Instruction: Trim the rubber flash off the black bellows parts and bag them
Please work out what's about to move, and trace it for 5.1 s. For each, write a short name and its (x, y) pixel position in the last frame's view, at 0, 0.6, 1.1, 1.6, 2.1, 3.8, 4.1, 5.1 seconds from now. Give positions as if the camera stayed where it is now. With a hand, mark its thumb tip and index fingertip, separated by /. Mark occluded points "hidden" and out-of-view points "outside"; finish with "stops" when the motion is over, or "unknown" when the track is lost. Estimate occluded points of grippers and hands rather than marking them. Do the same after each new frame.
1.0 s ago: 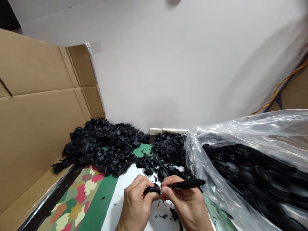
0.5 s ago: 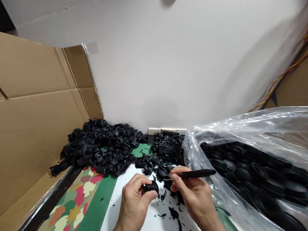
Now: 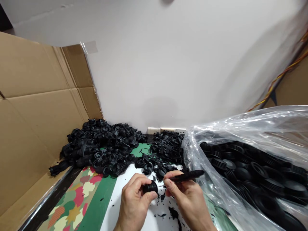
black-handled trimming tool: (185, 176) (184, 184) (180, 189) (195, 174) (188, 173) (177, 171) (184, 167) (221, 150)
black rubber bellows: (150, 188) (150, 190) (149, 191) (151, 191) (146, 178) hidden hidden hidden
left hand: (153, 192)/(153, 188) (154, 191)/(155, 191) (157, 190)/(155, 191) (155, 193)/(154, 191) (144, 171)/(148, 181) (142, 169)/(150, 173) (143, 170)/(148, 175) (157, 169)/(152, 176)
right hand: (164, 178)/(165, 180) (159, 188)/(160, 188) (158, 191)/(158, 194) (174, 173)/(173, 173) (172, 174)/(170, 178) (171, 169)/(170, 178) unknown

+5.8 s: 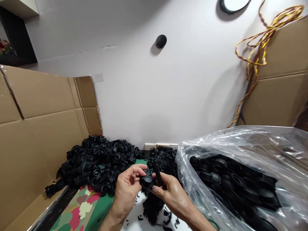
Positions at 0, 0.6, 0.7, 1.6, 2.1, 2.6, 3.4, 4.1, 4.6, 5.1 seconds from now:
black-handled trimming tool: (158, 176) (170, 171) (169, 170) (188, 195) (183, 195) (181, 192) (186, 180) (165, 192) (159, 186) (173, 179)
black rubber bellows: (147, 182) (153, 186) (154, 189) (149, 192) (152, 198) (153, 198) (148, 191) (153, 198) (151, 195) (149, 195)
left hand: (144, 182)/(144, 176) (147, 181)/(147, 183) (150, 185)/(151, 187) (154, 198)/(150, 203) (152, 195)/(148, 204) (156, 198)/(152, 206) (147, 188)/(144, 192) (159, 202)/(158, 206) (155, 200)/(158, 206) (152, 195)/(151, 199)
right hand: (155, 186)/(149, 180) (164, 179)/(158, 174) (162, 181)/(157, 175) (166, 194)/(165, 189) (163, 195)/(163, 192) (163, 194)/(161, 196) (174, 179)/(171, 185) (158, 195)/(162, 203) (154, 186)/(156, 195) (165, 179)/(168, 187)

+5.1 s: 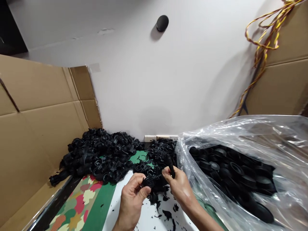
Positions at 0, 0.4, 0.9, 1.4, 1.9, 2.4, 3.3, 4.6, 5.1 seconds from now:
black-handled trimming tool: (171, 169) (162, 184) (154, 187) (172, 174) (165, 182) (162, 182) (161, 178) (152, 186) (168, 172)
black rubber bellows: (148, 184) (148, 185) (148, 190) (147, 186) (140, 181) (149, 181) (157, 204) (142, 185) (134, 179)
left hand: (151, 184)/(150, 188) (153, 189)/(151, 191) (148, 192)/(151, 198) (150, 189)/(149, 192) (137, 177)/(137, 180) (147, 180)/(145, 180) (156, 199)/(160, 199) (148, 185)/(144, 178) (131, 176)/(132, 171)
right hand: (163, 168)/(166, 176) (157, 183)/(154, 191) (164, 185)/(162, 186) (165, 174)/(169, 182) (156, 185)/(152, 182) (155, 186)/(153, 184) (162, 177)/(164, 184) (153, 191)/(152, 194) (163, 172)/(166, 181)

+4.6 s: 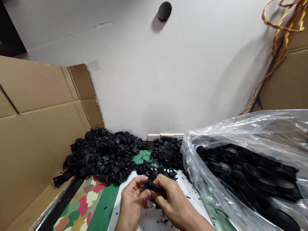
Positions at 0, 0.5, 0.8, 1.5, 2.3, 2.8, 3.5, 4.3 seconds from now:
black-handled trimming tool: (156, 189) (173, 173) (173, 175) (188, 165) (177, 174) (175, 175) (175, 174) (170, 178)
black rubber bellows: (146, 187) (137, 181) (139, 184) (145, 187) (143, 186) (143, 187) (144, 187) (146, 190)
left hand: (152, 188)/(148, 180) (134, 179)/(135, 173) (138, 182)/(139, 174) (142, 184)/(143, 178) (142, 184)/(143, 180) (142, 184)/(142, 179) (142, 184)/(144, 180) (151, 196)/(145, 184)
right hand: (158, 194)/(157, 198) (169, 174)/(171, 183) (166, 174)/(169, 183) (180, 165)/(172, 171) (167, 170)/(167, 182) (164, 174)/(165, 184) (163, 177)/(164, 178) (158, 184)/(160, 190)

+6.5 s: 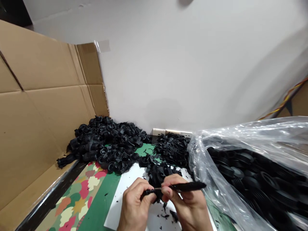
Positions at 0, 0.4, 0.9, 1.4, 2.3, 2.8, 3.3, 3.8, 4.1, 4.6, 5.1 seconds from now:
black-handled trimming tool: (184, 187) (196, 173) (186, 184) (178, 204) (185, 186) (177, 194) (184, 179) (184, 182) (179, 202) (197, 168) (193, 173)
left hand: (154, 193)/(158, 197) (155, 194)/(156, 192) (154, 194)/(155, 191) (158, 194)/(156, 193) (156, 198)/(157, 195) (161, 193)/(160, 199) (155, 196)/(158, 194) (157, 197)/(158, 194) (160, 197)/(158, 196) (156, 197)/(157, 194) (155, 197)/(156, 192)
right hand: (166, 183)/(166, 187) (176, 170)/(176, 171) (167, 186)/(166, 186) (160, 195)/(157, 199) (166, 189)/(164, 189) (164, 189)/(161, 195) (168, 180)/(167, 185) (166, 184)/(165, 187) (162, 195)/(159, 200) (184, 166)/(180, 170) (178, 175)/(172, 176)

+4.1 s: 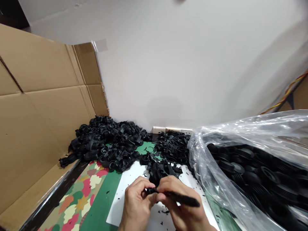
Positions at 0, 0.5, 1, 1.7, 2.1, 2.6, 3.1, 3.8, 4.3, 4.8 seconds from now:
black-handled trimming tool: (178, 198) (197, 165) (192, 170) (181, 179) (179, 188) (184, 167) (172, 173) (167, 181) (169, 176) (170, 173)
black rubber bellows: (150, 191) (153, 191) (153, 190) (151, 192) (153, 195) (153, 191) (151, 189) (153, 182) stops
left hand: (160, 193)/(158, 192) (157, 193)/(157, 191) (155, 194)/(156, 189) (156, 195)/(158, 191) (158, 196)/(160, 196) (156, 195)/(156, 191) (154, 193)/(154, 188) (158, 189)/(151, 178) (156, 191)/(152, 177) (156, 188)/(151, 178)
right hand: (162, 191)/(158, 196) (183, 162)/(179, 167) (177, 171)/(172, 173) (163, 184)/(161, 183) (169, 181)/(166, 185) (174, 169)/(171, 175) (162, 177)/(162, 181) (154, 184)/(157, 190) (158, 180)/(160, 188) (160, 177)/(164, 188)

